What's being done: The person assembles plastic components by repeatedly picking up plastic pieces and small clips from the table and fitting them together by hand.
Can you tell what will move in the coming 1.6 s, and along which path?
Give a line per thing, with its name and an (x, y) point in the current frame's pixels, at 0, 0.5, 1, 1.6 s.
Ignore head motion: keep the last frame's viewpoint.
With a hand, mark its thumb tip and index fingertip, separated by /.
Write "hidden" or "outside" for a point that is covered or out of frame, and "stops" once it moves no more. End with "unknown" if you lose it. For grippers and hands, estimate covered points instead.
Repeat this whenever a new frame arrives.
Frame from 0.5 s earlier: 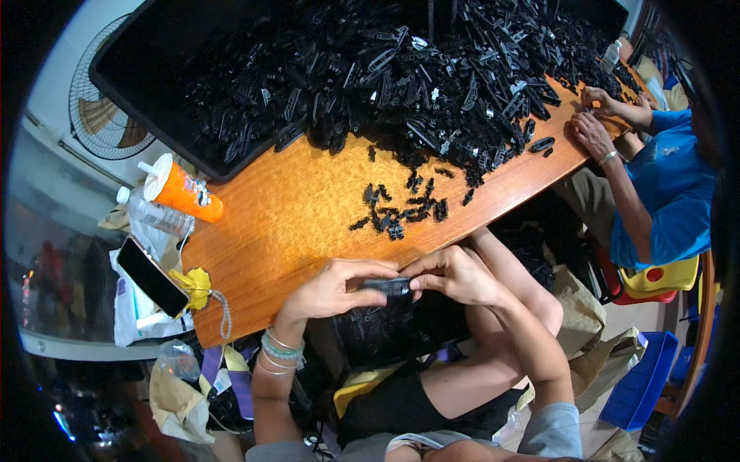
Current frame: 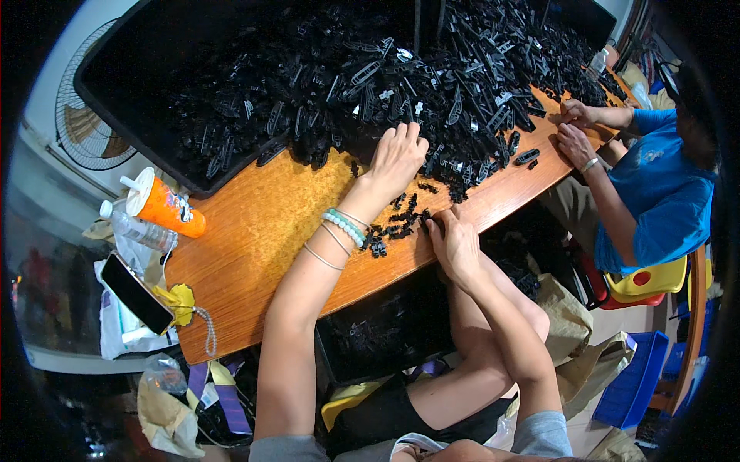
black oblong plastic piece: hidden (352, 218) (365, 280) (361, 284)
small black clip: (425, 218) (430, 223) (377, 280) (378, 280)
left hand: (406, 151)/(414, 146) (360, 222)/(353, 211) (379, 285)/(373, 267) (376, 289)/(370, 274)
right hand: (430, 222)/(439, 221) (440, 218)/(443, 212) (394, 280)/(390, 269) (393, 288)/(389, 272)

